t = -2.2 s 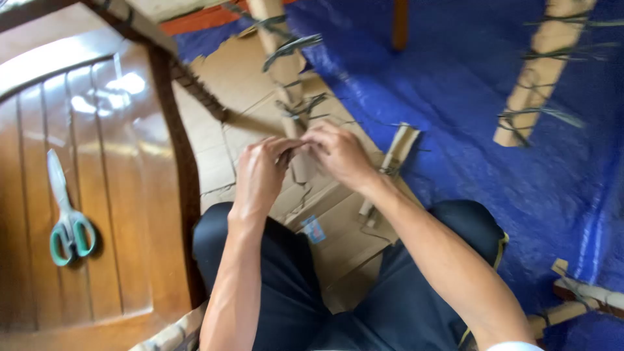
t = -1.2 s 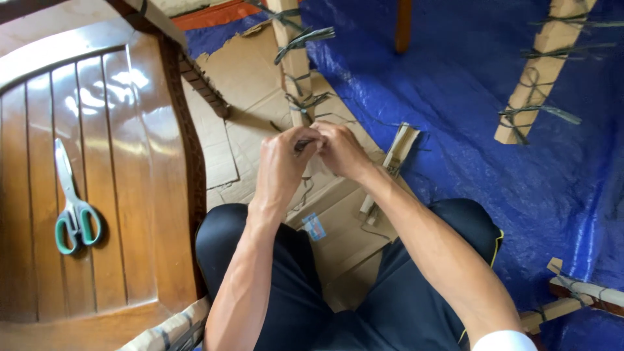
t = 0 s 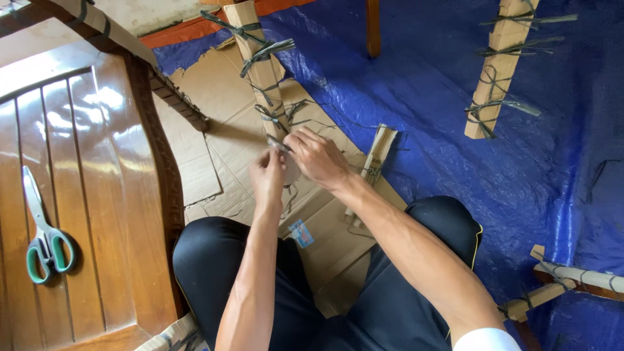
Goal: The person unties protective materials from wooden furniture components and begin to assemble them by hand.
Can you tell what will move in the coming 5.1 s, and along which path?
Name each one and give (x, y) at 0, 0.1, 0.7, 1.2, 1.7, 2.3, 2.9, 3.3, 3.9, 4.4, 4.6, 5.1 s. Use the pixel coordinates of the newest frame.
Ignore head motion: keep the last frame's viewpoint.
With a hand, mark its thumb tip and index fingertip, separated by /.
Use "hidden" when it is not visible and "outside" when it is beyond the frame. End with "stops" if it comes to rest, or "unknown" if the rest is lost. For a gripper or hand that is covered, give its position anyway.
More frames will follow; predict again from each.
left hand: (275, 148)/(285, 153) (274, 149)/(281, 151) (246, 142)/(251, 142) (242, 141)/(245, 136) (276, 139)/(273, 135) (251, 139)/(259, 128) (272, 149)/(270, 151) (275, 146)/(270, 149) (275, 150)/(274, 135) (272, 145)/(270, 141) (273, 145)/(270, 142) (270, 135)/(266, 144)
right hand: (289, 149)/(288, 142) (290, 154)/(286, 141) (300, 140)/(301, 140) (300, 127)/(303, 128) (278, 135)/(280, 134) (278, 141)/(277, 138) (275, 144)/(273, 139) (279, 151)/(271, 143) (285, 145)/(277, 140) (285, 143)/(277, 136) (287, 141)/(281, 134) (283, 142)/(284, 139)

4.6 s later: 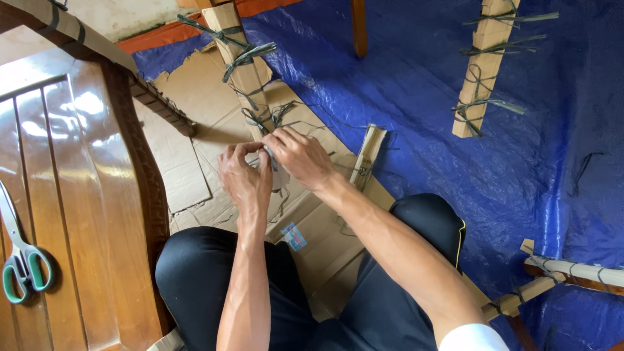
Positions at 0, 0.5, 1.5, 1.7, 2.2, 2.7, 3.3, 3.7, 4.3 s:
left hand: (261, 150)/(259, 147) (258, 139)/(254, 148) (250, 146)/(255, 145) (244, 144)/(250, 148) (242, 143)/(247, 146) (243, 143)/(248, 146) (243, 143)/(247, 145) (242, 144)/(244, 145) (240, 144)/(241, 146)
right hand: (275, 145)/(269, 138) (272, 146)/(272, 143) (278, 151)/(272, 145) (282, 151)/(278, 148) (288, 153)/(286, 146) (286, 149)/(290, 146) (293, 144)/(294, 144) stops

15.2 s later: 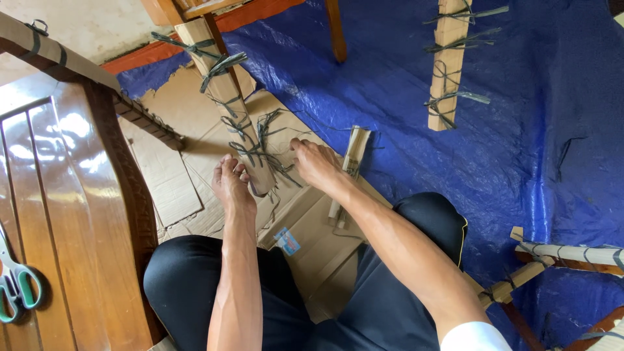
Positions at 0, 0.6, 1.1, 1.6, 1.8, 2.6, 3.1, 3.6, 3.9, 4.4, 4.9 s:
right hand: (299, 158)/(295, 146) (299, 159)/(296, 146) (301, 158)/(296, 146) (299, 159)/(295, 145) (301, 158)/(296, 145) (299, 157)/(295, 143) (311, 157)/(307, 143) (315, 156)/(312, 144) (318, 157)/(313, 145) stops

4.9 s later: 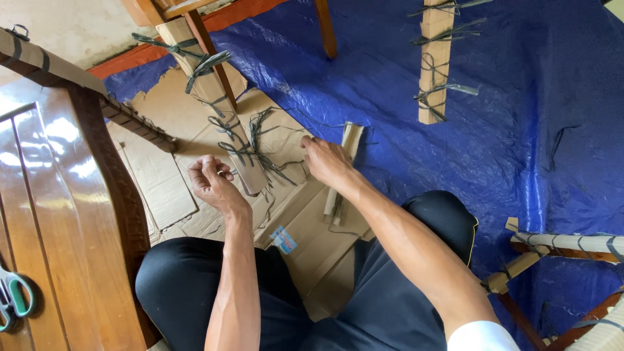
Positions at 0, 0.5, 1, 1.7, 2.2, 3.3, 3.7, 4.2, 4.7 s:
bunch of dark green plastic strings: (255, 132) (255, 132) (255, 132) (255, 132) (255, 132) (347, 152) (343, 167) (341, 160) (340, 167)
left hand: (207, 157)/(211, 163) (207, 157)/(211, 163) (242, 158)/(242, 163) (324, 183)/(322, 178) (308, 182)/(306, 175) (337, 146)/(342, 141) (332, 152)/(337, 146) (327, 149)/(339, 141) (339, 149)/(350, 141)
right hand: (312, 155)/(306, 144) (309, 157)/(305, 144) (314, 155)/(310, 142) (384, 123)/(385, 121) (384, 125)/(384, 120) (365, 133)/(364, 130) (353, 143)/(353, 139) (343, 172)/(336, 142) (326, 164)/(329, 160)

